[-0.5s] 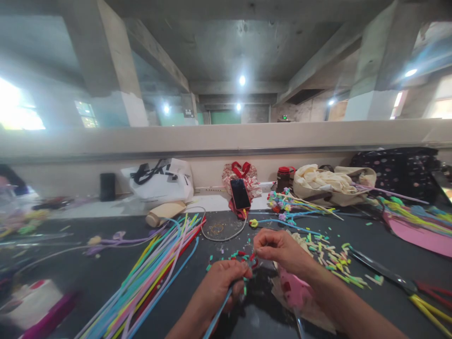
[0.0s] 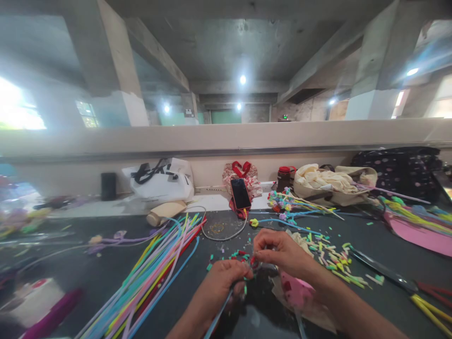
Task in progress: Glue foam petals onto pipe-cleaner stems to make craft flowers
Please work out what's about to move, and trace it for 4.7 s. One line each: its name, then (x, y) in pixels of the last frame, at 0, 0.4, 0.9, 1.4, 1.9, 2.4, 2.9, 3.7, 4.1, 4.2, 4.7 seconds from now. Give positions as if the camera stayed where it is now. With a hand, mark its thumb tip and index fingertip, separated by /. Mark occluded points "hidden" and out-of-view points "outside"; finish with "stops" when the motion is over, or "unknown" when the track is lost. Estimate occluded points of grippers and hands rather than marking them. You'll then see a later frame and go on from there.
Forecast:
blue pipe-cleaner stem: (225, 304) (226, 305) (226, 305) (220, 297) (219, 296) (219, 296) stops
small red foam petal: (252, 261) (253, 264) (253, 264) (249, 260) (245, 256) stops
left hand: (249, 266)/(251, 279) (250, 267)/(251, 281) (252, 263)/(251, 282) (244, 259)/(246, 275) (241, 255)/(242, 272) (239, 255)/(241, 272) (241, 259)/(244, 274) (241, 257)/(243, 272) (239, 256)/(244, 272) stops
right hand: (256, 257)/(262, 263) (257, 260)/(261, 266) (260, 261)/(259, 267) (262, 237)/(257, 242) (249, 271)/(243, 255) (248, 264)/(244, 262) (248, 275)/(245, 260) (250, 272)/(244, 261) (255, 266)/(245, 255) (255, 266)/(245, 259) (255, 262)/(244, 248)

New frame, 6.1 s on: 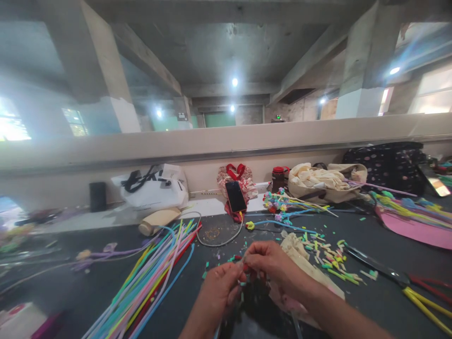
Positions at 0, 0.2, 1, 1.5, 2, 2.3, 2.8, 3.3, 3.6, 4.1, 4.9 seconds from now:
blue pipe-cleaner stem: (226, 303) (226, 304) (223, 288) (237, 289) (236, 291) (236, 293) (237, 290) (236, 290) (235, 289) (240, 273) (247, 278)
small red foam petal: hidden hidden (226, 243) (236, 245) (234, 249) (234, 252) (235, 249) (234, 250) (231, 250) (241, 260) (248, 268)
left hand: (244, 264)/(242, 284) (244, 263)/(242, 283) (224, 249)/(231, 255) (224, 252)/(233, 254) (233, 257)/(240, 265) (234, 257)/(240, 270) (234, 255)/(241, 262) (237, 262)/(238, 262) (235, 263)/(234, 266) (244, 276)/(236, 283) (248, 286)/(245, 292)
right hand: (247, 262)/(247, 268) (246, 259)/(246, 266) (229, 271)/(230, 284) (230, 275)/(236, 285) (231, 281)/(237, 289) (230, 286)/(239, 293) (230, 281)/(236, 290) (230, 281)/(233, 291) (232, 282)/(235, 296) (249, 272)/(241, 253) (251, 291)/(245, 270)

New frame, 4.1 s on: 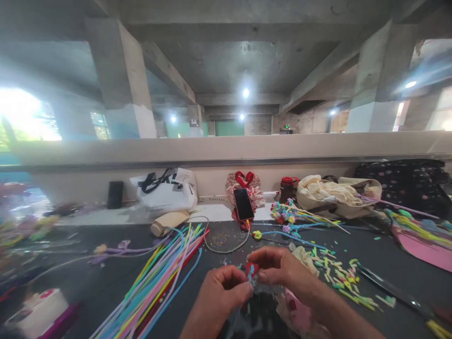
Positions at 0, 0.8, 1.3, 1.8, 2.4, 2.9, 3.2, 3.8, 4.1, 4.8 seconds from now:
blue pipe-cleaner stem: (250, 282) (257, 288) (256, 287) (256, 288) (256, 290) (256, 290) (256, 289) (231, 297) (233, 298) (224, 316)
small red foam petal: (251, 269) (258, 277) (258, 277) (258, 281) (259, 282) (259, 283) (258, 280) (245, 255) (245, 257) hidden
left hand: (254, 286)/(246, 291) (258, 296)/(254, 303) (258, 293)/(253, 302) (257, 295)/(255, 301) (255, 296)/(256, 306) (256, 295)/(256, 305) (258, 294)/(257, 304) (243, 268)/(247, 276) (243, 267)/(248, 277) (245, 270)/(242, 279)
right hand: (260, 281)/(251, 261) (262, 301)/(255, 280) (265, 302)/(254, 271) (261, 297)/(257, 285) (261, 295)/(256, 281) (261, 295)/(259, 285) (261, 288)/(254, 279) (258, 259)/(259, 265) (251, 270)/(250, 268) (261, 256)/(255, 252)

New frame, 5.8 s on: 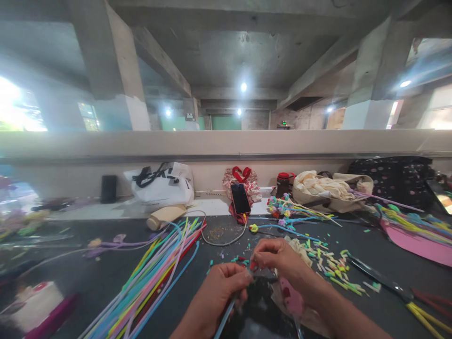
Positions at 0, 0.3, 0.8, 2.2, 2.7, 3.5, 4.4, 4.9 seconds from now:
blue pipe-cleaner stem: (230, 306) (231, 306) (231, 298) (219, 301) (212, 310) (220, 310) (244, 299) (246, 298)
small red foam petal: hidden hidden hidden (228, 241) (223, 238) (232, 242) (238, 250) (238, 251)
left hand: (254, 273)/(248, 286) (254, 275)/(248, 285) (249, 266)/(247, 280) (230, 251)/(230, 253) (223, 248)/(225, 250) (233, 252)/(234, 258) (244, 260)/(244, 267) (247, 263)/(244, 271)
right hand: (257, 259)/(256, 265) (257, 263)/(256, 269) (263, 235)/(254, 244) (260, 255)/(257, 259) (258, 259)/(263, 275) (244, 291)/(242, 293) (249, 262)/(246, 263) (247, 264)/(246, 260)

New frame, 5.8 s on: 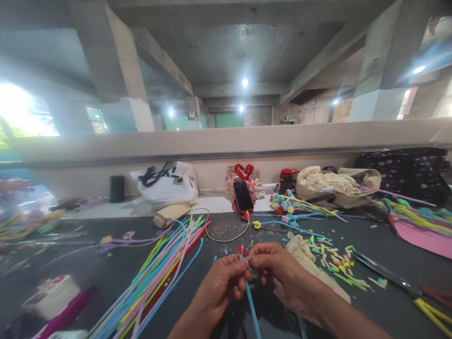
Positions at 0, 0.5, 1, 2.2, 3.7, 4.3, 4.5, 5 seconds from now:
blue pipe-cleaner stem: (249, 295) (246, 291) (247, 294) (247, 297) (251, 285) (252, 289) (246, 289) (246, 290)
left hand: (250, 261)/(248, 269) (246, 258)/(246, 262) (248, 259)/(246, 266) (248, 260)/(246, 270) (246, 255)/(246, 254) (248, 255)/(250, 263) (245, 255)/(249, 259) (248, 257)/(248, 264)
right hand: (253, 263)/(252, 268) (255, 258)/(252, 261) (264, 250)/(271, 262) (258, 254)/(255, 259) (245, 259)/(246, 267) (251, 253)/(253, 256) (252, 255)/(255, 256) (249, 256)/(251, 259)

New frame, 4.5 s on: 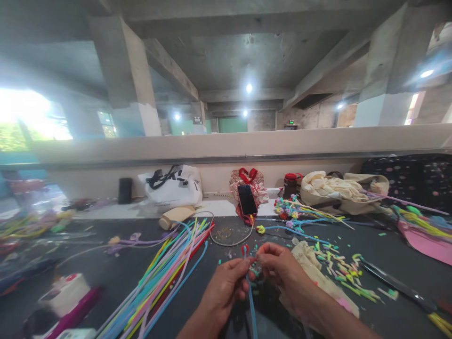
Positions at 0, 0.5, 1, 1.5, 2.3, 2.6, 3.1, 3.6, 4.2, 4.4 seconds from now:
blue pipe-cleaner stem: (251, 295) (252, 296) (253, 302) (251, 309) (287, 317) (287, 315) (283, 304) (269, 284) stops
pink hot glue gun: (319, 296) (319, 296) (319, 296) (319, 296) (313, 292) (338, 268) (353, 240) (322, 252) (311, 257) (311, 257)
small red foam petal: (244, 250) (246, 250) (243, 249) (252, 254) (279, 263) (280, 266) (275, 259) (260, 247) stops
small red foam petal: (256, 256) (251, 256) (252, 262) (258, 270) (288, 279) (289, 280) hidden hidden hidden hidden
left hand: (250, 260)/(253, 265) (253, 262)/(253, 269) (252, 259)/(250, 273) (260, 267)/(257, 283) (291, 277)/(288, 285) (291, 280)/(289, 288) (286, 272)/(283, 282) (271, 257)/(268, 266) stops
right hand: (257, 260)/(260, 261) (254, 261)/(257, 264) (256, 255)/(257, 262) (316, 288)/(317, 294) (331, 306)/(318, 298) (349, 277)/(331, 269) (350, 251)/(335, 249) (319, 260)/(306, 274) (310, 271)/(306, 285) (311, 270)/(301, 278)

